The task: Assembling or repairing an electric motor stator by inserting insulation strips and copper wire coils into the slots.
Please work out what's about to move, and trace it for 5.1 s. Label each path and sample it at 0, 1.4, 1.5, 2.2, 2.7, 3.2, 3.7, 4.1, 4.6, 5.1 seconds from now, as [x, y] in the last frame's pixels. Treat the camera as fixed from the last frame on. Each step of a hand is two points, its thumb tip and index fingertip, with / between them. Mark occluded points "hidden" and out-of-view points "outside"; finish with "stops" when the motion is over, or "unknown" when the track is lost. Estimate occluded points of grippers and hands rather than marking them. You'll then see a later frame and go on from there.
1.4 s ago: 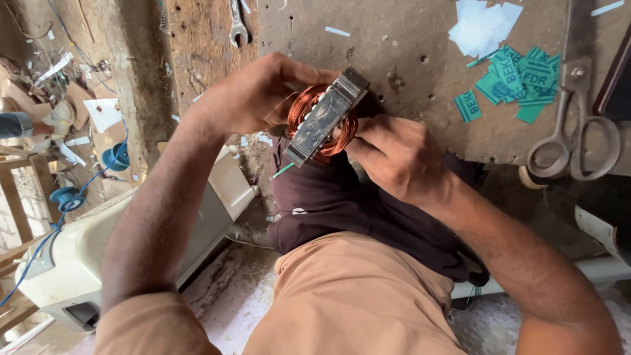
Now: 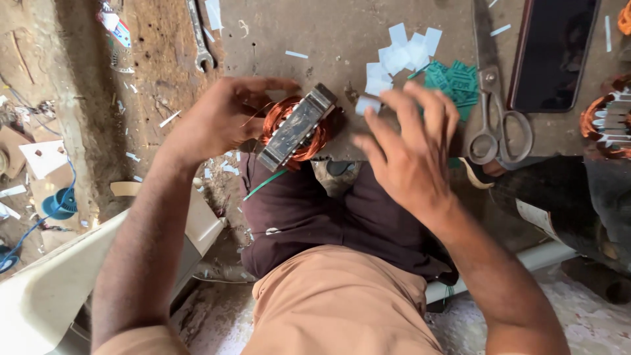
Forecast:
motor stator with copper coils: [298, 128] [313, 128] [313, 128] [310, 132] [316, 127] [309, 128] [307, 126] [299, 126] [303, 125] [312, 125]
small white insulation piece: [368, 106] [336, 164] hidden hidden hidden hidden hidden hidden hidden hidden
left hand: [283, 129]/[295, 83] [221, 164]/[228, 162] [177, 122]/[180, 122] [272, 101]/[272, 98] [311, 125]/[315, 103] [303, 133]/[314, 103] [302, 121]/[311, 101] [291, 133]/[306, 103] [290, 117]/[300, 55] [286, 116]/[310, 61]
right hand: [362, 136]/[374, 112] [345, 180]/[343, 173] [338, 158]/[338, 149] [330, 160]/[332, 153] [332, 147]/[332, 147] [333, 156]/[332, 144] [325, 156]/[322, 149] [320, 150]/[326, 141] [321, 135]/[338, 105] [332, 128]/[340, 102]

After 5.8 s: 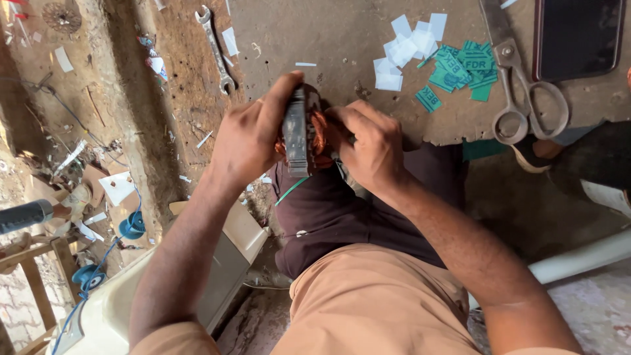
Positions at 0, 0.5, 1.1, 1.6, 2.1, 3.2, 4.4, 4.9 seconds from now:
left hand: [285, 126]/[288, 70] [296, 131]/[293, 66] [299, 124]/[305, 85] [300, 120]/[301, 82] [290, 135]/[295, 74] [292, 124]/[306, 128] stops
right hand: [330, 126]/[331, 112] [346, 135]/[339, 130] [326, 128]/[326, 107] [330, 117]/[326, 106] [330, 143]/[309, 64] [337, 129]/[325, 117] [330, 149]/[326, 142] [331, 152]/[329, 147]

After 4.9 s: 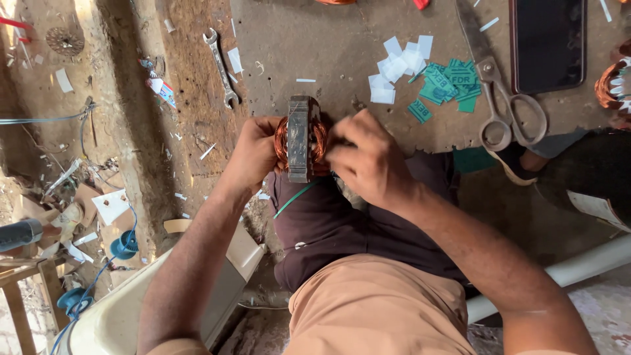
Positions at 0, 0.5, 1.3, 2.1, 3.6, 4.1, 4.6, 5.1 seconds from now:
left hand: [298, 134]/[306, 139] [302, 140]/[309, 137] [300, 143]/[300, 122] [297, 143]/[302, 133] [305, 136]/[308, 100] [301, 130]/[301, 96] [290, 133]/[303, 139] [301, 146]/[305, 129]
right hand: [333, 159]/[331, 154] [351, 151]/[338, 136] [338, 135]/[329, 121] [336, 132]/[329, 121] [332, 143]/[335, 121] [335, 134]/[330, 123] [358, 138]/[337, 125] [329, 151]/[336, 136]

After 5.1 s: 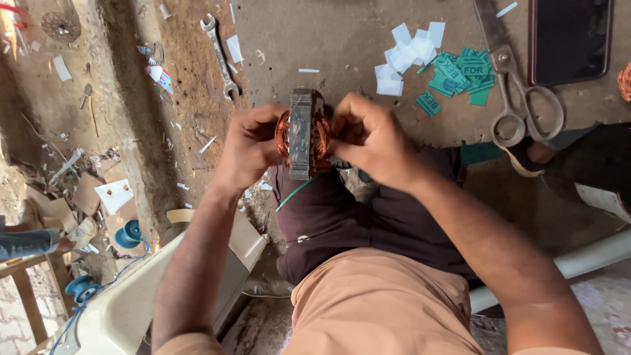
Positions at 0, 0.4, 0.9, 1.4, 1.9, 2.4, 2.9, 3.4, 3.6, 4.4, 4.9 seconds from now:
small white insulation piece: hidden hidden hidden hidden hidden hidden [361, 137] [343, 213] [352, 216] [322, 118] [325, 120]
left hand: [299, 141]/[304, 124] [297, 136]/[299, 120] [292, 136]/[296, 124] [291, 122]/[292, 115] [305, 129]/[302, 89] [299, 131]/[296, 90] [281, 128]/[274, 97] [336, 217]/[333, 200] [339, 220]/[340, 209] [283, 113]/[274, 88] [307, 127]/[305, 87]
right hand: [328, 147]/[335, 131] [336, 138]/[329, 120] [333, 127]/[334, 118] [325, 136]/[327, 120] [327, 145]/[330, 121] [333, 139]/[329, 123] [362, 168]/[366, 136] [358, 214]/[360, 203] [353, 220]/[357, 204] [335, 126]/[335, 115] [334, 127]/[332, 117]

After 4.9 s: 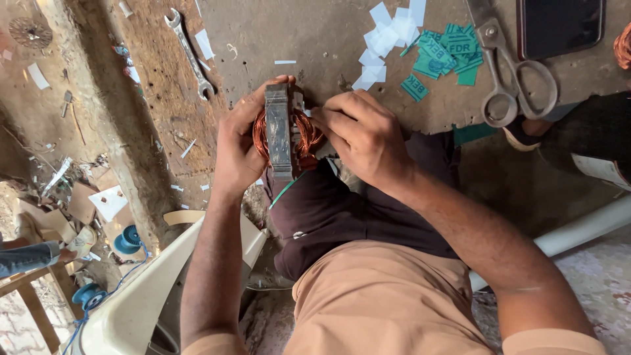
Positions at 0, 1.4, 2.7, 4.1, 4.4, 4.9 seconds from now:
motor stator with copper coils: [284, 131] [283, 132] [276, 130] [278, 128] [277, 133] [278, 153]
left hand: [289, 122]/[283, 80] [290, 127]/[289, 83] [261, 102]/[273, 91] [265, 95]/[274, 85] [262, 100]/[273, 88] [270, 111]/[289, 126]
right hand: [318, 119]/[314, 110] [303, 111]/[322, 96] [282, 182]/[283, 165] [289, 178]/[290, 159] [292, 174]/[279, 155] [320, 179]/[316, 154]

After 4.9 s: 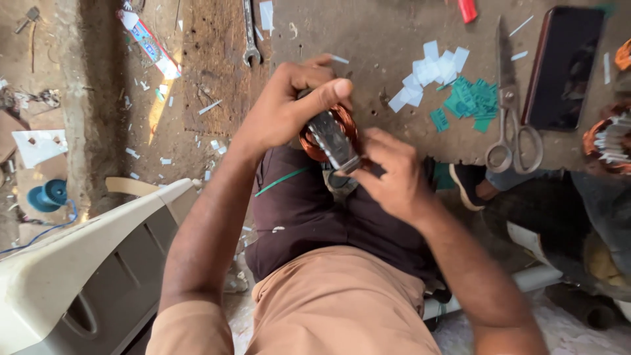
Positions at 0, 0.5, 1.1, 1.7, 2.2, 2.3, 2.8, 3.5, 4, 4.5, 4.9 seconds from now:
motor stator with copper coils: [328, 131] [333, 121] [360, 114] [367, 109] [365, 106] [372, 106] [345, 106] [352, 110] [352, 111] [348, 108] [354, 105]
left hand: [344, 89]/[341, 111] [327, 128]/[301, 89] [366, 107]/[354, 82] [378, 98]/[367, 77] [378, 90]/[366, 73] [385, 87]/[371, 67] [331, 92]/[331, 56] [345, 164]/[328, 140] [344, 160]/[322, 133] [316, 136]/[329, 39] [334, 161]/[326, 133]
right hand: [344, 171]/[350, 146] [353, 178]/[350, 168] [348, 154]/[333, 148] [326, 156]/[346, 151] [345, 149]/[338, 144] [349, 148]/[339, 145] [345, 155]/[355, 135] [348, 157]/[367, 155] [353, 160]/[371, 140] [396, 96]/[367, 45] [378, 154]/[379, 133]

